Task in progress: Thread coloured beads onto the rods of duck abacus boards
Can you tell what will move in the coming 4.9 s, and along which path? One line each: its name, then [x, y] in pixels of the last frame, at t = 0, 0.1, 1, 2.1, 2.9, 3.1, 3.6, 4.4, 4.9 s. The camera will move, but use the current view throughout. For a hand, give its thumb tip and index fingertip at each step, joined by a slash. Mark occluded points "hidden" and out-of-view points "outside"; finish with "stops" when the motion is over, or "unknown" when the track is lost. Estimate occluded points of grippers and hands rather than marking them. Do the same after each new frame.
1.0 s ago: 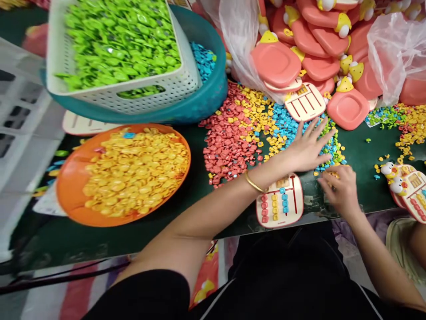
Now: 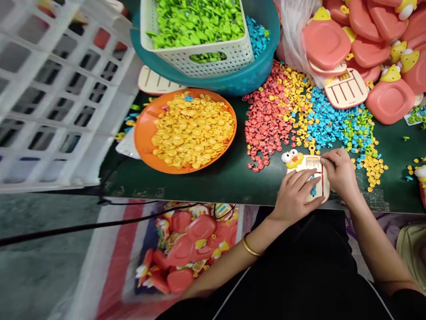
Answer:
left hand: [324, 197]/[322, 178] [324, 196]/[320, 174] [337, 200]/[327, 168] [334, 204]/[326, 174] [333, 204]/[325, 170] [333, 203]/[324, 170] [335, 201]/[324, 158] [338, 204]/[334, 179] [331, 183]/[324, 194]
right hand: [324, 160]/[319, 162] [324, 160]/[318, 161] [335, 155]/[328, 152] [336, 153]/[333, 152] [346, 149]/[340, 148] [331, 166]/[324, 161] [325, 169]/[320, 164] [350, 172]/[345, 171] [329, 191]/[324, 184]

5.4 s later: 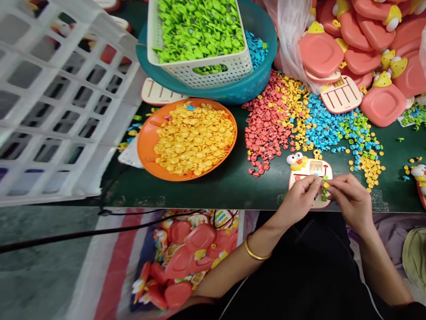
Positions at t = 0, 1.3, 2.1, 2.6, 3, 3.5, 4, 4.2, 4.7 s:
duck abacus board: [310, 182] hidden [185, 282] stops
duck abacus board: [341, 95] [337, 97] [243, 255] [277, 191] [288, 190] stops
right hand: [330, 189]/[324, 184] [347, 107]/[339, 89] [256, 176]/[248, 172] [276, 144]/[278, 144] [289, 146]/[287, 147] [305, 171]/[297, 166] [298, 188]/[285, 185] [298, 163]/[287, 163] [304, 168]/[308, 171]

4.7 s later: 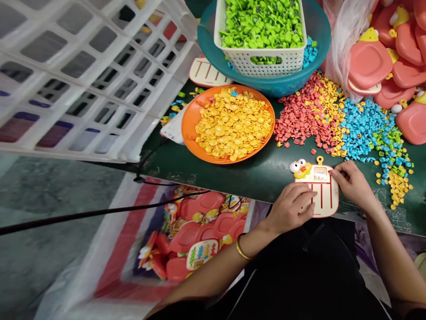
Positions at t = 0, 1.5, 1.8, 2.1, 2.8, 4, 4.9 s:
left hand: [312, 205]/[318, 193] [317, 202]/[319, 185] [316, 201]/[313, 184] [316, 199]/[307, 190] [317, 199]/[318, 185] [309, 187]/[316, 176] [322, 198]/[315, 189]
right hand: [332, 170]/[335, 174] [324, 151]/[321, 153] [328, 164]/[323, 163] [332, 171]/[326, 169] [332, 164]/[325, 164] [326, 165]/[318, 161] [326, 157]/[323, 156]

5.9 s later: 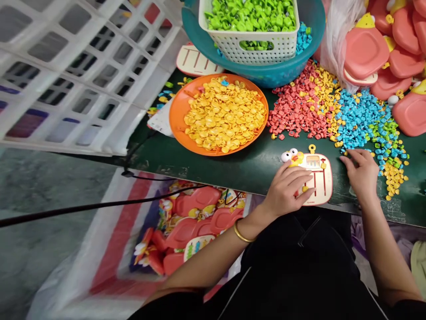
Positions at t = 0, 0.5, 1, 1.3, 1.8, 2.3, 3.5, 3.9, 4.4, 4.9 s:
left hand: [313, 190]/[313, 181] [318, 194]/[309, 184] [316, 191]/[322, 175] [315, 190]/[312, 178] [316, 191]/[314, 172] [320, 199]/[310, 176] [319, 198]/[311, 178] [319, 199]/[311, 179] stops
right hand: [344, 155]/[343, 152] [328, 173]/[318, 172] [321, 160]/[314, 159] [322, 175]/[310, 172] [334, 152]/[329, 151] [325, 166]/[319, 162] [327, 165]/[323, 166] [330, 165]/[324, 163] [329, 162]/[325, 160] [329, 166]/[319, 165]

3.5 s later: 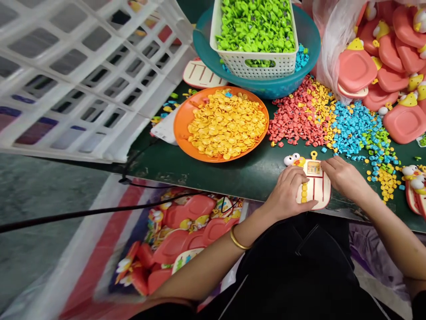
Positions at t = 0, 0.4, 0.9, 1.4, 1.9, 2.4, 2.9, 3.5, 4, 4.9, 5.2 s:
right hand: [325, 170]/[321, 171] [327, 170]/[322, 169] [326, 168]/[323, 166] [326, 172]/[318, 171] [325, 169]/[323, 170] [325, 174]/[322, 174] [325, 171]/[322, 170] [337, 145]/[333, 145] [336, 151]/[330, 149] [325, 175]/[316, 175] [330, 142]/[327, 144]

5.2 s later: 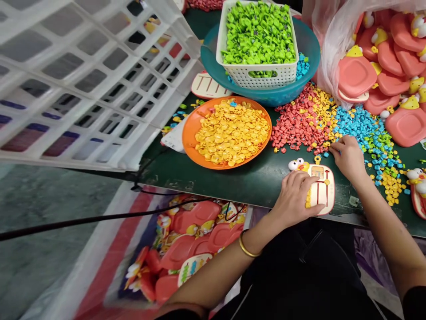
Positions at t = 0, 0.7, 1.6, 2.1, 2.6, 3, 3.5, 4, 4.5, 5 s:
blue bead: hidden hidden hidden hidden hidden hidden hidden [334, 168] [329, 198] [329, 198]
left hand: [324, 206]/[318, 181] [324, 207]/[321, 180] [324, 204]/[318, 193] [325, 204]/[326, 187] [326, 204]/[317, 193] [327, 205]/[328, 182] [329, 213]/[321, 190] [330, 211]/[326, 182] [331, 216]/[325, 182] [338, 211]/[335, 183]
right hand: [333, 146]/[330, 148] [333, 154]/[327, 155] [327, 186]/[318, 184] [332, 164]/[326, 162] [329, 184]/[318, 182] [338, 159]/[334, 160] [332, 184]/[322, 182] [333, 165]/[330, 164] [338, 191]/[331, 186] [349, 160]/[346, 161]

